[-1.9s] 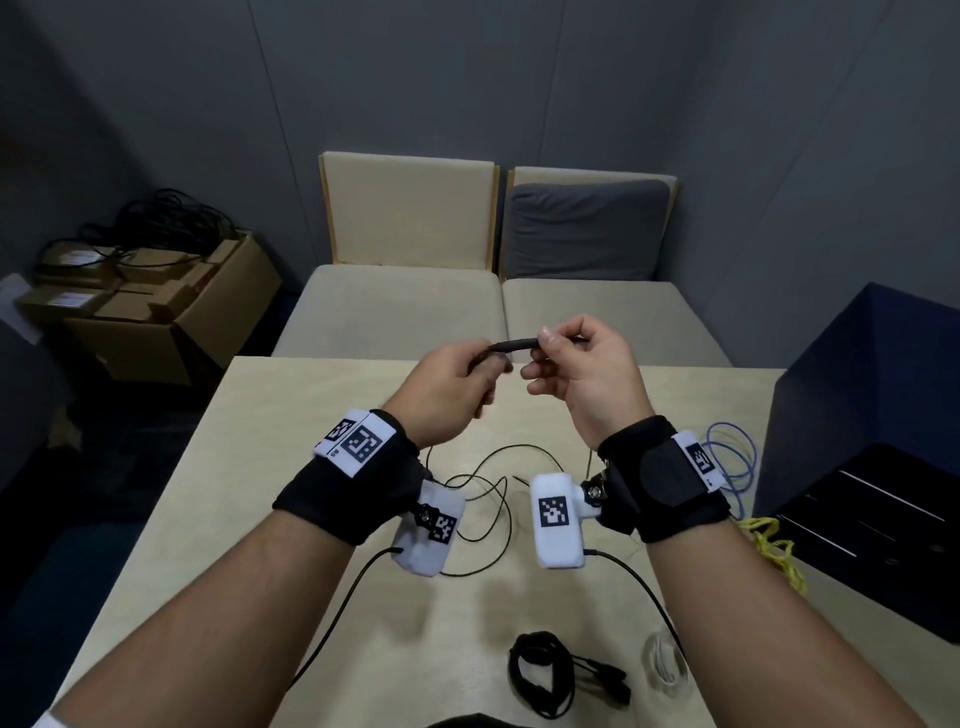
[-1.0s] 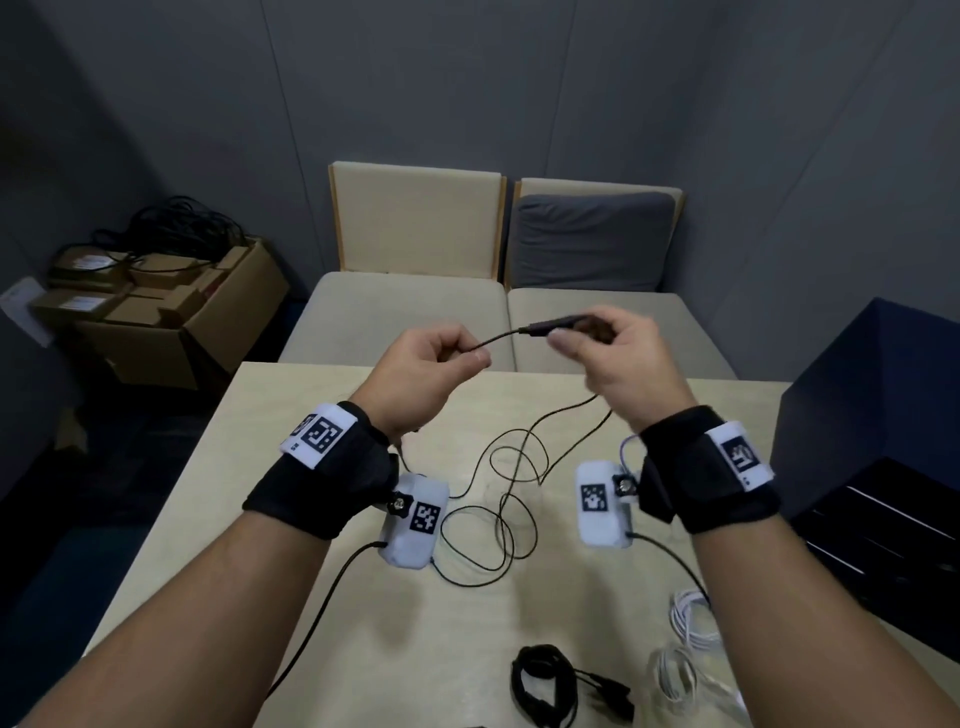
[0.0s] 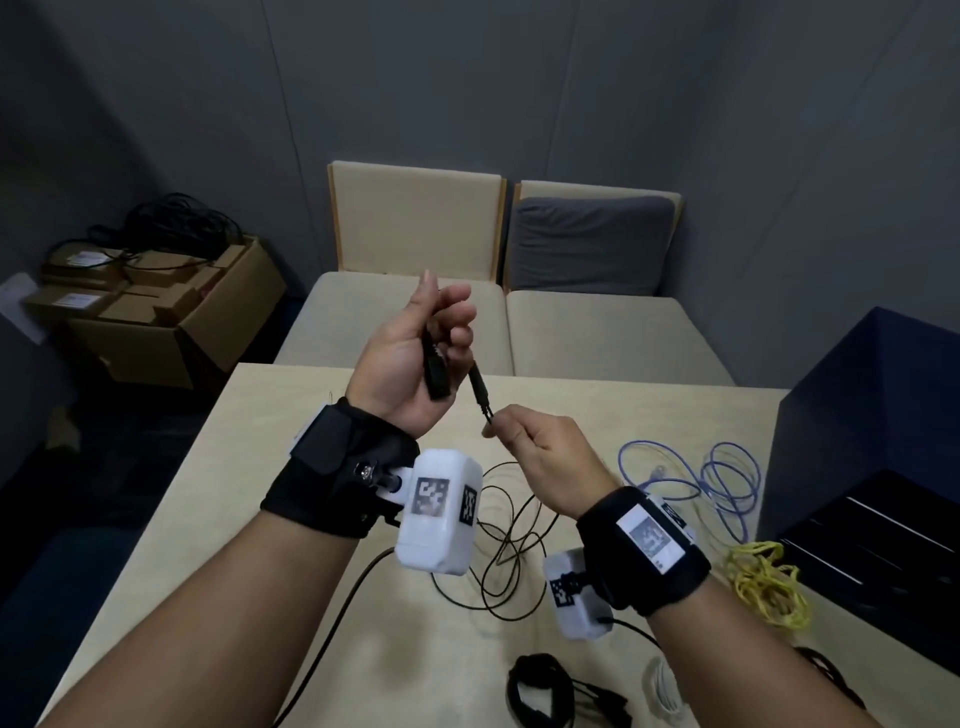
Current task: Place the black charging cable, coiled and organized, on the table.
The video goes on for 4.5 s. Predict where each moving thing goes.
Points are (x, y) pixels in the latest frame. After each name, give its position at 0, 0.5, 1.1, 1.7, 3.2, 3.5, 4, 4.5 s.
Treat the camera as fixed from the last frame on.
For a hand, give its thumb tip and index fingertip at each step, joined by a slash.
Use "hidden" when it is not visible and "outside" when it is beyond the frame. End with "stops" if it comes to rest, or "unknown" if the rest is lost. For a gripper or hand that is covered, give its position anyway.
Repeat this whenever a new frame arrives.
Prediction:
thin black charging cable: (487, 465) (482, 439) (514, 416) (525, 416) (524, 419) (523, 419) (475, 397) (515, 425)
left hand: (426, 270)/(464, 289) (446, 310)/(421, 257) (493, 361)/(518, 393) (494, 365)/(521, 380) (523, 368)/(553, 370) (529, 383)/(556, 361) (470, 328)/(470, 281) (507, 343)/(528, 377)
right hand: (493, 415)/(485, 437) (494, 438)/(494, 447) (548, 290)/(550, 302) (548, 313)/(530, 300) (565, 316)/(566, 338) (554, 331)/(553, 357) (479, 436)/(495, 456) (514, 347)/(521, 367)

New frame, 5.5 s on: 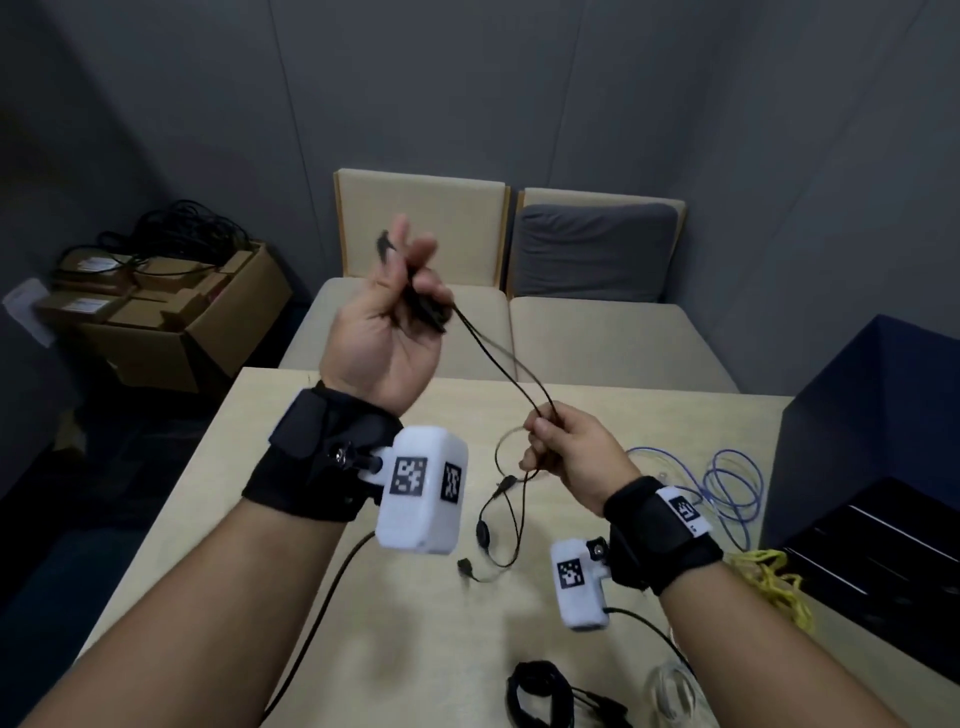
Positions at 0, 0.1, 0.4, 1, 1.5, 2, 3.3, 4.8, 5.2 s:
thin black charging cable: (480, 353) (454, 338) (403, 352) (529, 385) (460, 319) (384, 305) (452, 331) (512, 384) (523, 387)
left hand: (397, 252)/(414, 220) (351, 237)/(358, 211) (332, 260)/(295, 237) (504, 377)/(542, 401) (415, 252)/(463, 234) (365, 248)/(331, 207) (436, 277)/(439, 246) (480, 328)/(501, 365) (498, 330)/(508, 368)
right hand: (536, 422)/(530, 430) (552, 412)/(545, 428) (520, 445)/(515, 461) (575, 288)/(580, 304) (517, 412)/(527, 439) (520, 437)/(539, 466) (505, 444)/(504, 468) (518, 364)/(513, 374) (524, 364)/(519, 378)

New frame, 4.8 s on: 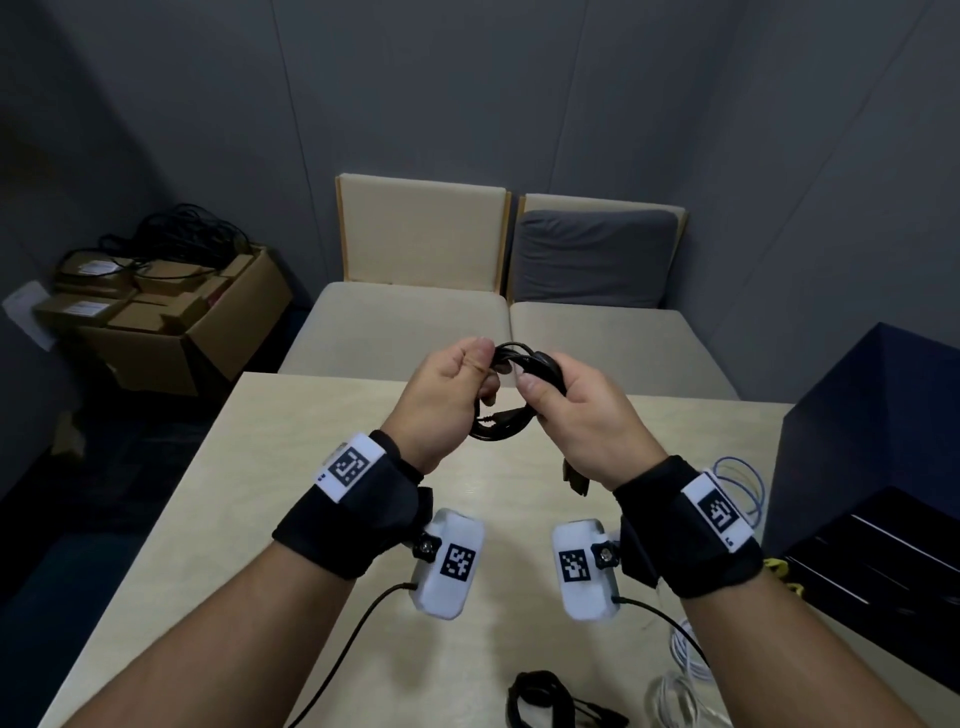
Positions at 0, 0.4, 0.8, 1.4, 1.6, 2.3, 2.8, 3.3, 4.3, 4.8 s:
thin black charging cable: (514, 393) (526, 397) (514, 400) (512, 394) (516, 387) (513, 386) (515, 385) (513, 400) (497, 374) (495, 373)
left hand: (483, 338)/(504, 374) (501, 340)/(510, 377) (485, 345)/(499, 372) (477, 339)/(489, 369) (483, 340)/(497, 368) (479, 339)/(494, 366) (483, 337)/(504, 365) (495, 352)/(499, 381) (453, 335)/(472, 356) (464, 328)/(492, 350)
right hand: (520, 373)/(516, 383) (527, 373)/(522, 387) (538, 396)/(533, 386) (554, 397)/(548, 411) (561, 357)/(541, 354) (540, 375)/(530, 353) (550, 400)/(534, 358) (538, 409)/(553, 374) (574, 346)/(592, 323) (531, 393)/(528, 387)

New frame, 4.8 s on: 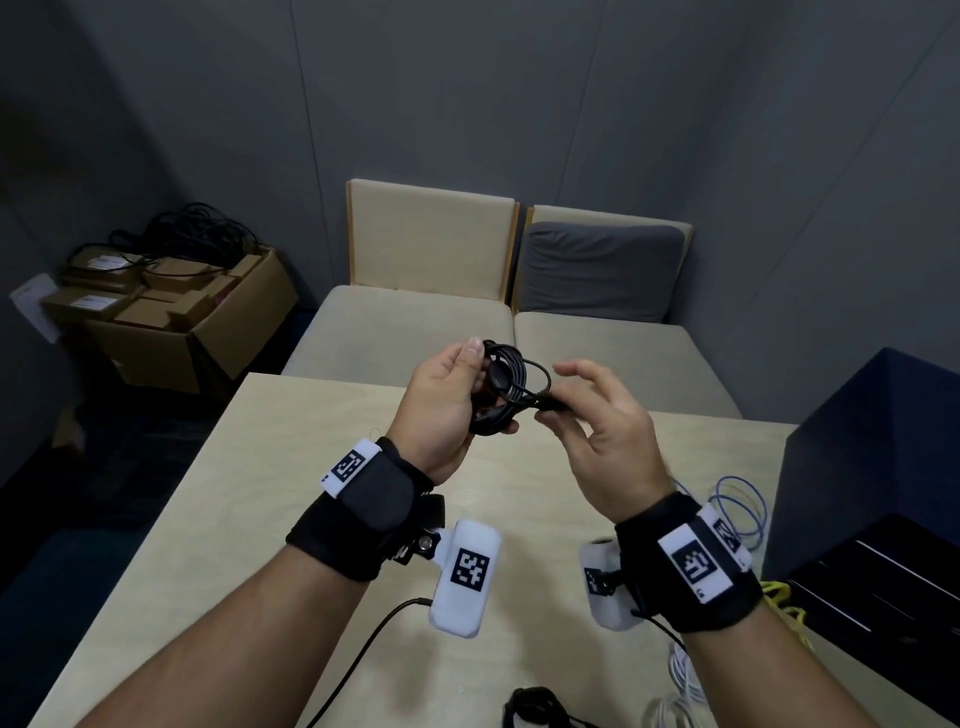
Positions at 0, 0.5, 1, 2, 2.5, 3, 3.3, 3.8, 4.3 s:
thin black charging cable: (506, 386) (516, 375) (526, 370) (506, 379) (516, 388) (525, 392) (527, 393) (525, 392) (528, 406)
left hand: (477, 339)/(504, 362) (479, 327)/(503, 353) (479, 321)/(501, 346) (472, 321)/(490, 351) (488, 339)/(501, 365) (494, 339)/(507, 368) (498, 336)/(517, 364) (497, 344)/(507, 372) (500, 357)/(517, 384)
right hand: (541, 407)/(538, 401) (589, 377)/(579, 361) (586, 357)/(579, 352) (529, 408)/(527, 370) (530, 396)/(538, 373) (573, 376)/(567, 370) (563, 381)/(544, 359) (585, 373)/(585, 365) (549, 391)/(560, 379)

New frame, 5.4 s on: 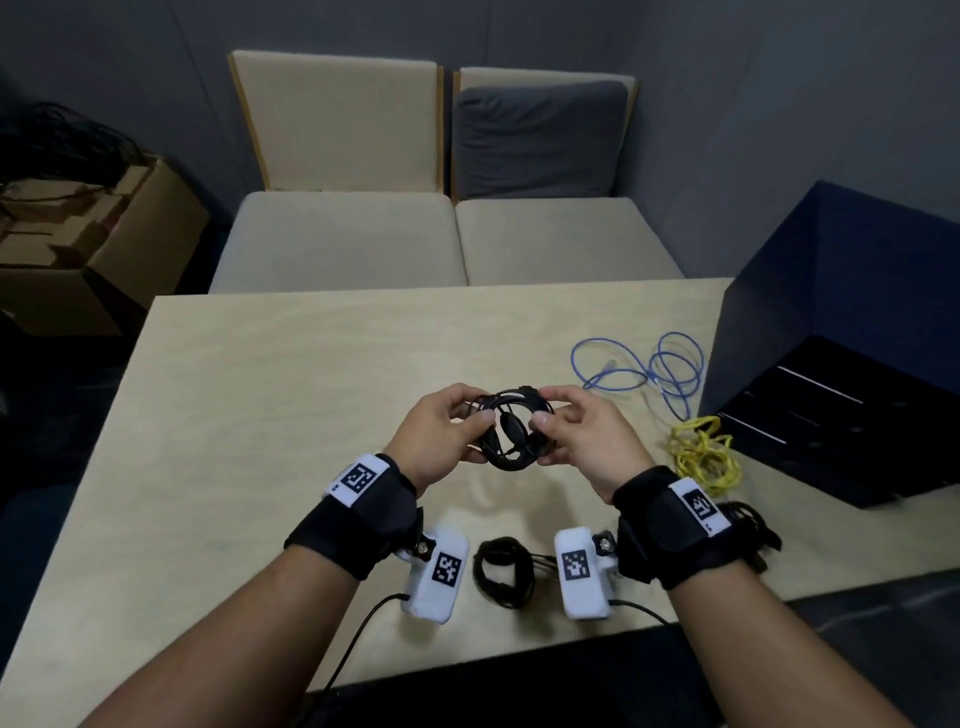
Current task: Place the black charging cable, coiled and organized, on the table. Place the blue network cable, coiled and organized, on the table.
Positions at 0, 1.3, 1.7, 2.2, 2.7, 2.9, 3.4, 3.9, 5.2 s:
thin black charging cable: (514, 428) (537, 508) stops
blue network cable: (648, 369) (648, 369) (648, 369) (648, 369) (648, 369) (648, 369) (648, 369) (650, 368) (413, 312)
left hand: (491, 413)/(495, 405) (511, 471)/(505, 480) (510, 473)/(504, 475) (602, 418)/(599, 413) (668, 394)/(666, 382) (690, 421)/(681, 403) (680, 424)/(679, 409) (627, 393)/(641, 381) (363, 260)/(368, 274)
right hand: (534, 415)/(535, 397) (551, 489)/(564, 482) (561, 483)/(577, 484) (650, 467)/(659, 474) (737, 442)/(743, 446) (725, 456)/(731, 452) (731, 457)/(743, 456) (740, 439)/(748, 441) (580, 100)/(567, 99)

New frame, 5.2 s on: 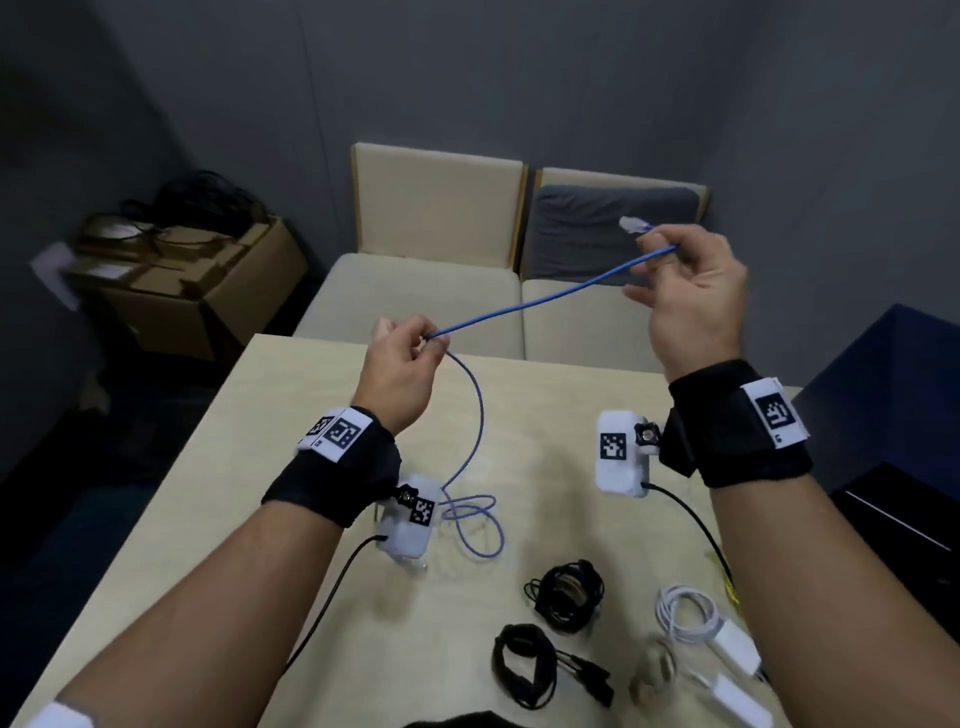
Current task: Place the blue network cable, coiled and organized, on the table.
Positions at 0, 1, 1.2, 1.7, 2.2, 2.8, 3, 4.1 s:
blue network cable: (477, 383) (466, 410) (470, 389) (468, 409) (438, 392) (524, 417) (503, 375) (478, 427)
left hand: (442, 333)/(445, 346) (421, 278)/(435, 305) (438, 322)/(458, 337) (436, 296)/(468, 294) (397, 291)/(389, 250) (457, 370)/(478, 385) (460, 350)/(497, 358) (439, 356)/(457, 349)
right hand: (652, 228)/(640, 228) (523, 323)/(519, 339) (533, 296)/(522, 315) (505, 305)/(502, 317) (456, 407)/(443, 407) (522, 269)/(542, 282) (531, 256)/(547, 275) (461, 364)/(468, 368)

